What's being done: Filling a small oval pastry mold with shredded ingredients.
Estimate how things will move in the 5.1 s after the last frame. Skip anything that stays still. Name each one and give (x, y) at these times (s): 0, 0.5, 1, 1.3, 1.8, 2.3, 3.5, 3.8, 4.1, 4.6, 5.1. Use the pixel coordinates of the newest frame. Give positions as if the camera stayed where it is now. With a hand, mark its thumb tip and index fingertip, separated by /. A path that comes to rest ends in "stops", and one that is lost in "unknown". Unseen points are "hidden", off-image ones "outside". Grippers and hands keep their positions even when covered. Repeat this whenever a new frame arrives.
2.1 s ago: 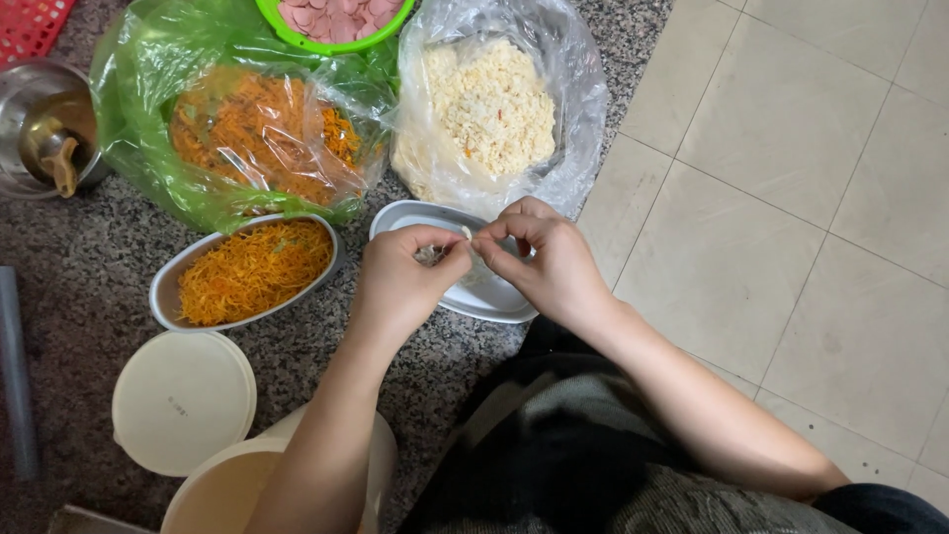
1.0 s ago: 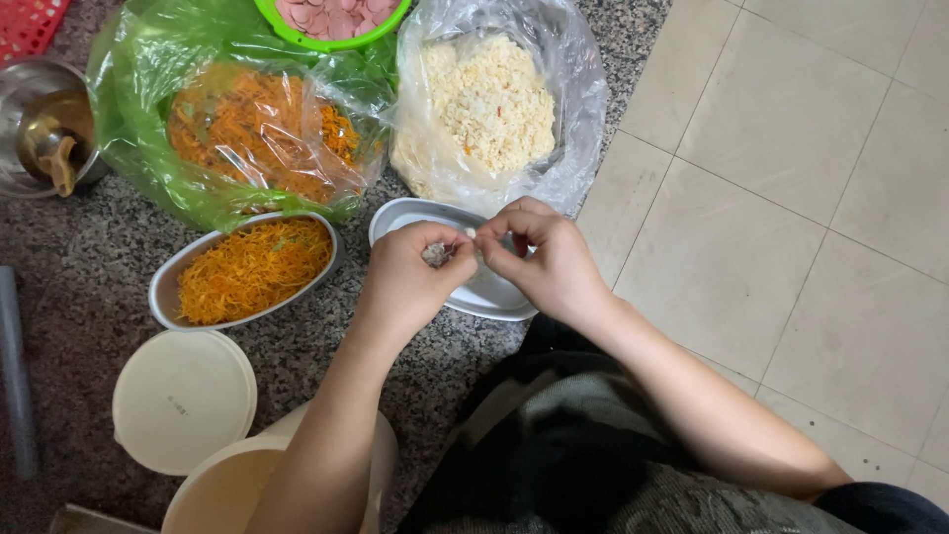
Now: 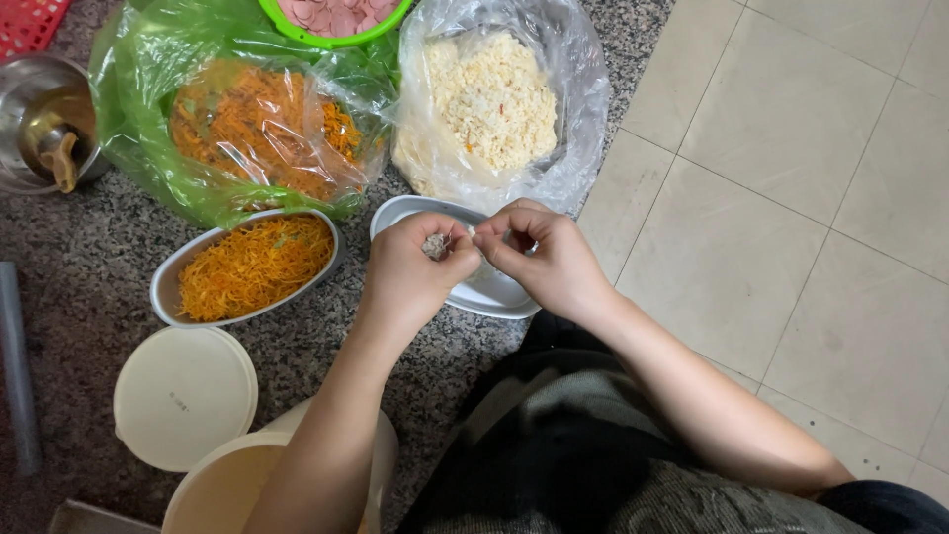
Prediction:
small clump of white shredded meat: (448, 242) (449, 238) (462, 234) (455, 225) (448, 237) (446, 240) (446, 242) (452, 235) (446, 222) (427, 248) (447, 238)
left hand: (473, 247)/(469, 245) (477, 240)/(471, 235) (464, 246)/(462, 245) (452, 235)/(452, 236) (477, 238)/(472, 238) (470, 244)/(467, 242) (475, 242)/(470, 241) (470, 242)/(467, 240) (448, 229)/(450, 232) (464, 246)/(455, 240) (441, 224)/(457, 213)
right hand: (481, 244)/(480, 241) (486, 236)/(482, 234) (495, 233)/(490, 230) (505, 218)/(500, 218) (478, 227)/(478, 225) (479, 235)/(479, 239) (481, 235)/(483, 243) (487, 229)/(485, 235) (519, 201)/(515, 206) (485, 241)/(483, 228) (490, 231)/(481, 220)

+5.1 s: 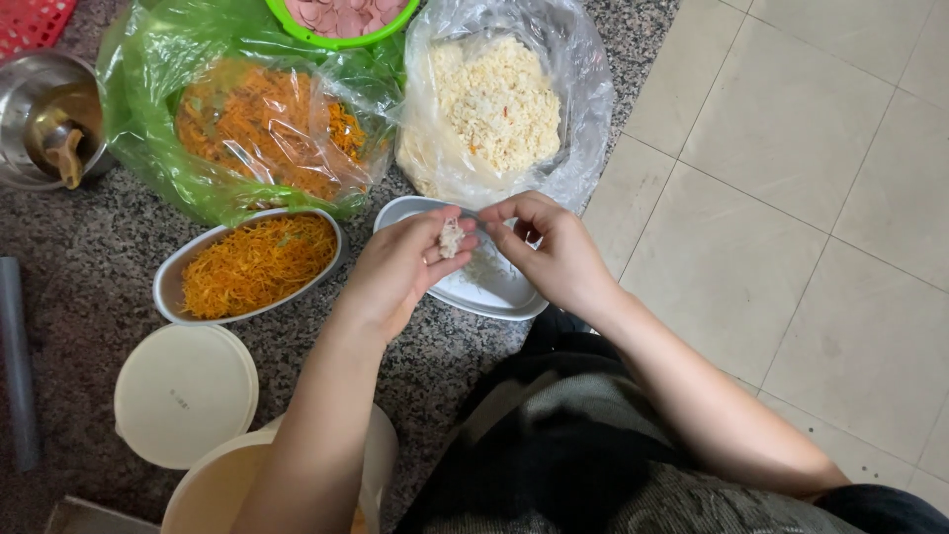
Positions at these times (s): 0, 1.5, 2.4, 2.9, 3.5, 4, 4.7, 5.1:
small clump of white shredded meat: (449, 237) (445, 225) (451, 232) (469, 240) (465, 237) (460, 237) (475, 236) (479, 230)
left hand: (444, 223)/(459, 212) (440, 225)/(439, 188) (454, 235)/(452, 196) (462, 245)/(459, 206) (463, 234)/(453, 204) (462, 230)/(450, 202) (473, 247)/(466, 209) (477, 237)/(478, 231)
right hand: (493, 230)/(484, 219) (504, 214)/(492, 213) (507, 232)/(500, 219) (485, 235)/(484, 231) (492, 235)/(496, 225) (503, 239)/(503, 236) (487, 236)/(488, 230) (492, 232)/(492, 227)

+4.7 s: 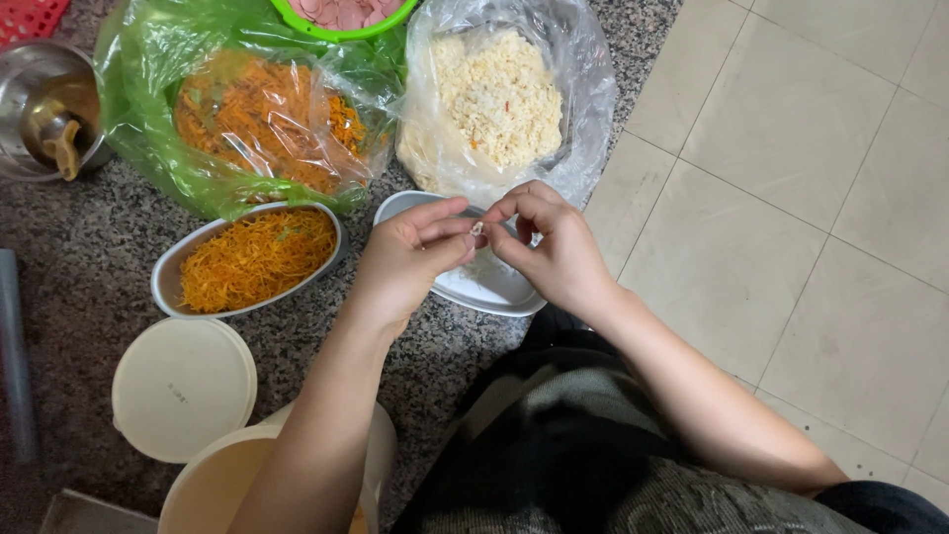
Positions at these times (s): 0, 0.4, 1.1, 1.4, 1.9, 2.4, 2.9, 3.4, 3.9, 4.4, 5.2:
small clump of white shredded meat: (476, 230) (480, 224) (479, 233) (474, 244) (467, 246) (459, 255) (478, 230) (479, 232) (472, 236) (480, 231) (471, 227)
left hand: (475, 242)/(467, 203) (478, 231)/(480, 225) (488, 236)/(487, 241) (474, 240)/(479, 241) (446, 227)/(458, 205) (453, 249)/(455, 198) (478, 236)/(476, 229) (478, 239)/(479, 242) (471, 241)/(474, 242) (487, 236)/(485, 233) (476, 234)/(473, 230)
right hand: (489, 231)/(489, 224) (494, 226)/(494, 221) (490, 234)/(492, 226) (515, 217)/(515, 211) (487, 251)/(487, 239) (469, 255)/(472, 249) (488, 233)/(488, 235) (492, 232)/(490, 232) (488, 241)/(494, 238) (489, 236)/(491, 236) (483, 238)/(482, 221)

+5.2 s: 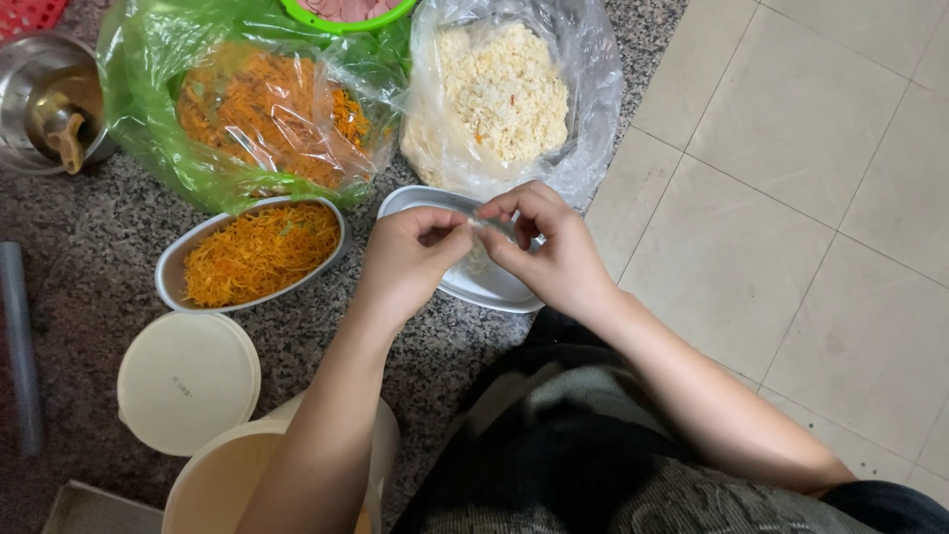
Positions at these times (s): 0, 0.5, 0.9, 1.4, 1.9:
small clump of white shredded meat: (473, 223) (477, 224) (475, 224) (479, 224) (474, 248)
left hand: (479, 229)/(475, 226) (478, 225)/(473, 223) (479, 232)/(475, 229) (470, 234)/(466, 232) (457, 245)/(446, 247)
right hand: (485, 234)/(484, 217) (493, 228)/(490, 225) (489, 230)/(487, 229) (507, 217)/(502, 220) (503, 231)/(511, 240)

